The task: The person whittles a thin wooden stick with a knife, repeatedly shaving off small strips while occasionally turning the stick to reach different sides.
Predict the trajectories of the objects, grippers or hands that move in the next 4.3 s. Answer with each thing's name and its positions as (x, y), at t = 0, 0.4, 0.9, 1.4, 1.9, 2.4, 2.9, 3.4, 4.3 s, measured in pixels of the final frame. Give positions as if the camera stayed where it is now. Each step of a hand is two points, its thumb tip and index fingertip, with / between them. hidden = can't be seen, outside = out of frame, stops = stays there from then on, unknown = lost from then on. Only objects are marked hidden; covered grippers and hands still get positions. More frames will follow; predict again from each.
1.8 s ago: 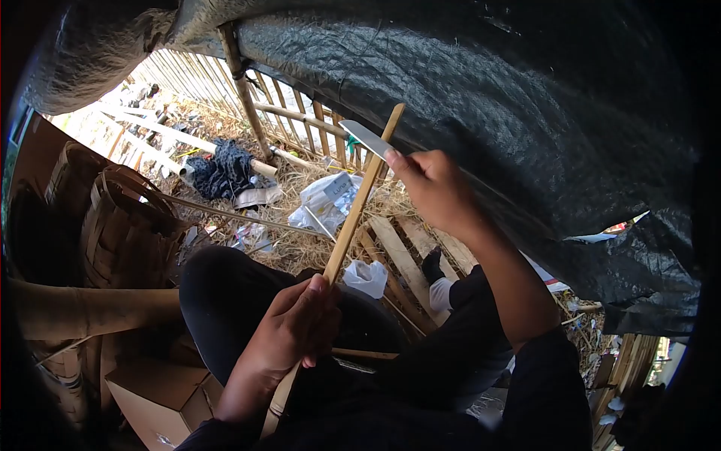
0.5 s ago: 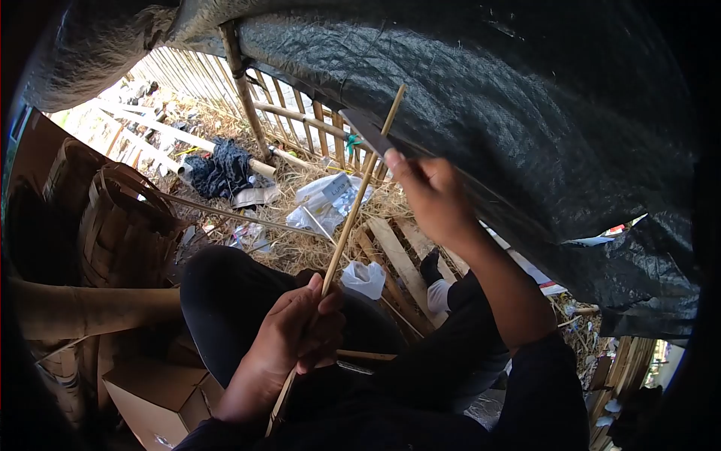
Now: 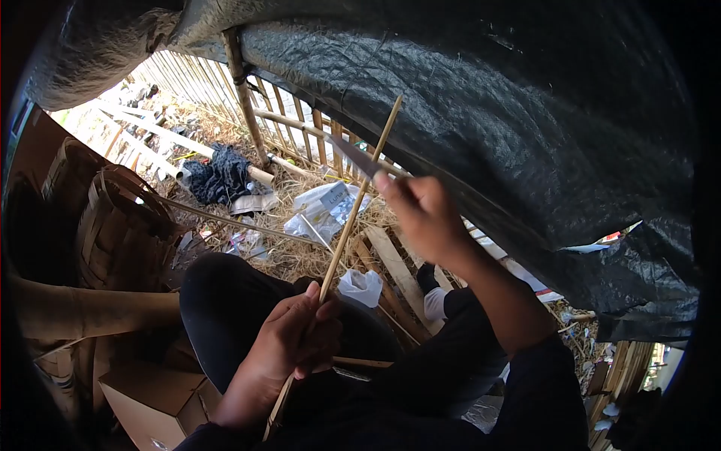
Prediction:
thin bamboo stick: (335, 264) (328, 266) (346, 254) (334, 255) (327, 256) (322, 251) (325, 252) (329, 261) (329, 261)
knife with pink handle: (372, 171) (376, 170) (382, 170) (353, 195) (350, 190) (350, 195) (337, 216) (358, 190) (346, 207)
left hand: (309, 276)/(322, 316) (307, 273)/(321, 312) (315, 275)/(336, 318) (308, 274)/(333, 313) (300, 276)/(322, 314) (293, 275)/(315, 316) (296, 276)/(320, 317) (302, 280)/(321, 320) (301, 280)/(325, 320)
right hand: (381, 177)/(401, 220) (396, 159)/(406, 200) (388, 173)/(403, 210) (362, 193)/(390, 235) (355, 198)/(375, 231) (359, 195)/(375, 233) (348, 214)/(374, 249) (369, 190)/(383, 222) (355, 213)/(377, 246)

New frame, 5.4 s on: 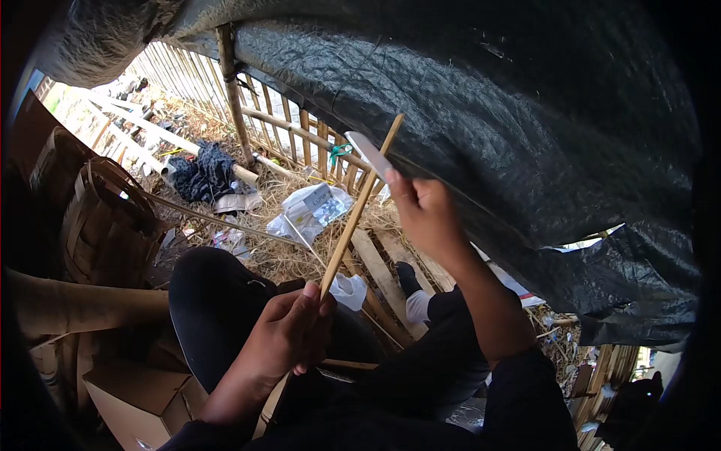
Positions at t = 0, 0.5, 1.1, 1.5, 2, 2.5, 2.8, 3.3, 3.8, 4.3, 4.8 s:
thin bamboo stick: (331, 271) (336, 275) (322, 272) (325, 269) (323, 272) (316, 267) (312, 264) (311, 262) (308, 263) (326, 269) (371, 271)
knife with pink handle: (383, 169) (383, 168) (342, 212) (372, 173) (370, 168) (366, 168) (343, 195) (330, 209) (319, 228) (375, 191) (423, 165)
right hand: (382, 178)/(405, 216) (386, 175)/(406, 213) (348, 220)/(377, 250) (377, 175)/(397, 214) (376, 173)/(392, 211) (370, 173)/(391, 213) (346, 203)/(366, 240) (337, 217)/(363, 252) (333, 227)/(356, 262) (356, 197)/(375, 234) (405, 171)/(396, 192)

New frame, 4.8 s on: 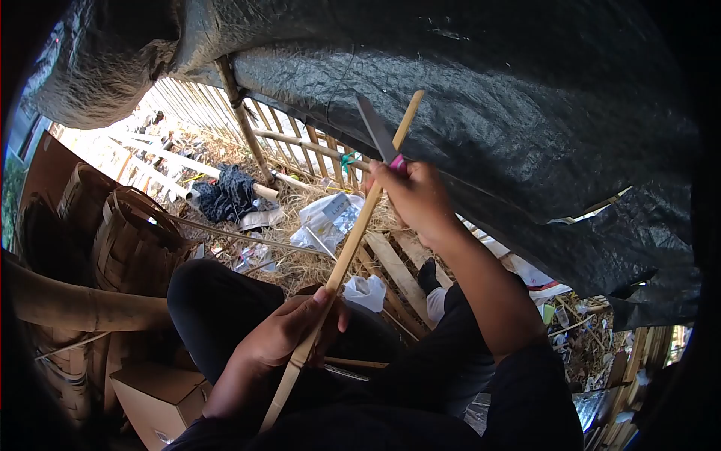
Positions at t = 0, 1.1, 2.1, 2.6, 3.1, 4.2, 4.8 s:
thin bamboo stick: (347, 256) (331, 261) (320, 251) (319, 253) (311, 258) stops
knife with pink handle: (390, 154) (371, 175) (373, 165) (363, 172) (345, 192) (334, 206) (361, 175)
left hand: (320, 281)/(340, 320) (310, 276)/(323, 302) (295, 273)/(309, 299) (292, 273)/(308, 301) (286, 279)/(304, 309) (286, 280)/(303, 310) (288, 285)/(304, 316)
right hand: (372, 162)/(371, 183) (376, 169)/(394, 197) (378, 166)/(392, 200) (370, 171)/(387, 203) (352, 194)/(372, 220) (344, 200)/(366, 227) (365, 172)/(382, 207)

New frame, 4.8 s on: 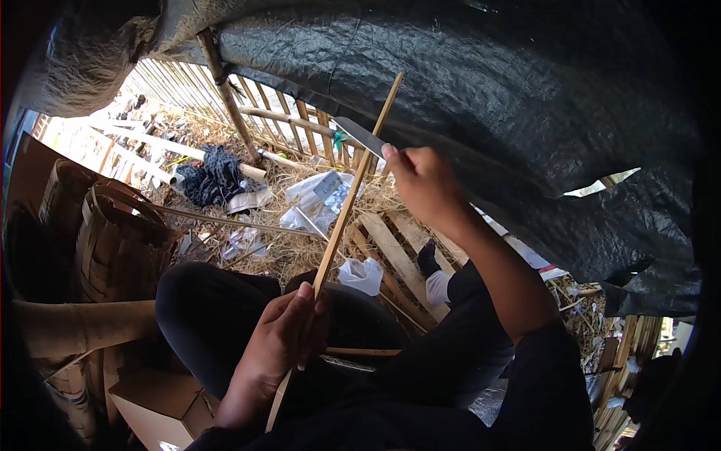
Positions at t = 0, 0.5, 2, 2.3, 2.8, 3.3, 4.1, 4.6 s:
thin bamboo stick: (331, 248) (327, 245) (324, 240) (325, 238) (337, 234) (336, 241) (341, 244) (333, 243)
knife with pink handle: (379, 148) (362, 156) (320, 245) (327, 230) (348, 233) (362, 230) (358, 237) (334, 254)
left hand: (301, 279)/(321, 314) (296, 275)/(318, 309) (297, 267)/(322, 300) (296, 263)/(322, 297) (299, 263)/(329, 300) (301, 271)/(330, 305) (305, 277)/(331, 311) (308, 272)/(324, 304)
right hand: (385, 143)/(401, 184) (367, 155)/(390, 191) (334, 243)/(363, 266) (342, 225)/(373, 256) (332, 275)/(371, 261) (339, 266)/(341, 270) (369, 234)/(388, 255) (351, 230)/(372, 253)

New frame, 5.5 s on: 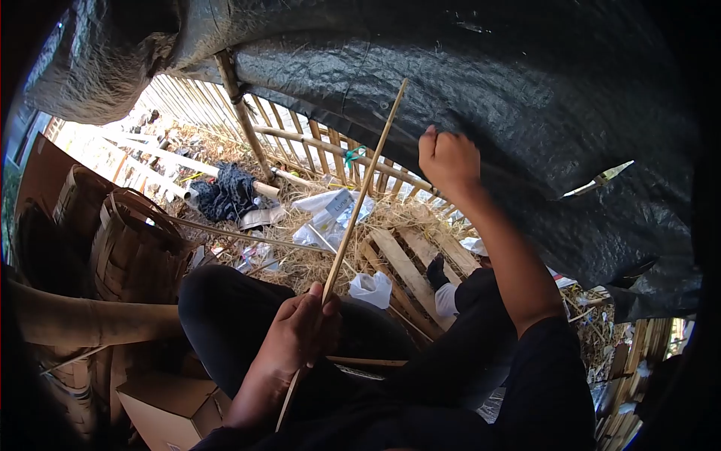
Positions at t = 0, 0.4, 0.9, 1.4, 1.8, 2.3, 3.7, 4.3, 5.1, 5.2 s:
thin bamboo stick: (341, 251) (353, 265) (334, 259) (334, 260) (364, 263) (332, 274) (336, 262) (323, 255) (352, 229) (353, 227)
knife with pink handle: (419, 140) (391, 151) (399, 151) (452, 130) (413, 152) (352, 225) (369, 204) (346, 210) (408, 116) (406, 113)
left hand: (314, 277)/(327, 308) (324, 286)/(336, 319) (310, 285)/(322, 319) (310, 279)/(329, 311) (323, 293)/(349, 331) (316, 282)/(334, 310) (319, 273)/(334, 307) (308, 255)/(316, 301) (320, 263)/(334, 312) (320, 259)/(334, 305)
right hand: (429, 124)/(436, 152) (405, 140)/(418, 169) (407, 144)/(417, 173) (460, 113)/(446, 152) (393, 155)/(393, 187) (336, 235)/(371, 234) (340, 213)/(374, 212) (357, 184)/(375, 210) (417, 110)/(416, 128) (407, 114)/(415, 140)

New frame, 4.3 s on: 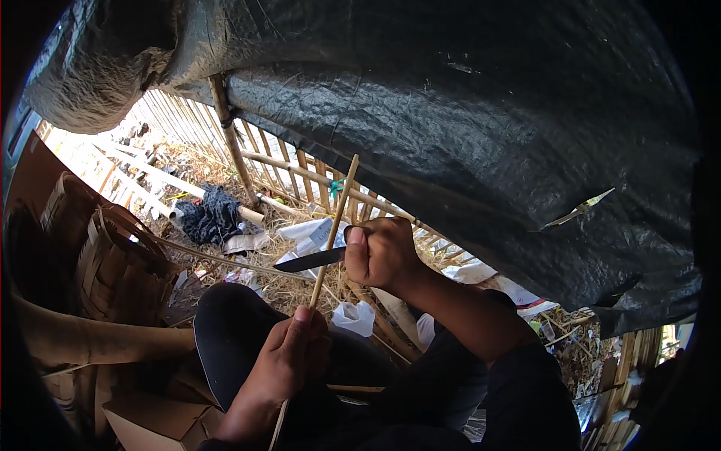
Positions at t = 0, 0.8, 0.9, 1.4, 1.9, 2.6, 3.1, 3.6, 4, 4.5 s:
thin bamboo stick: (314, 299) (342, 277) (343, 274) (323, 288) (327, 293) (331, 293) (334, 294) (316, 293) (298, 286) (304, 296)
knife with pink handle: (336, 255) (397, 166) (395, 162) (370, 172) (374, 168) (354, 202) (373, 176) (350, 186) (316, 238) (376, 161)
left hand: (301, 299)/(308, 341) (313, 309)/(326, 351) (313, 305)/(325, 345) (315, 297)/(319, 339) (323, 295)/(330, 335) (321, 288)/(337, 326) (326, 295)/(333, 334) (305, 295)/(320, 332) (282, 294)/(298, 335) (289, 300)/(302, 340)
right hand: (347, 230)/(363, 255) (407, 162)/(405, 178) (397, 164)/(403, 188) (374, 174)/(391, 211) (377, 171)/(397, 207) (362, 204)/(389, 240) (378, 178)/(394, 211) (357, 191)/(373, 226) (326, 247)/(355, 277) (380, 165)/(389, 203)

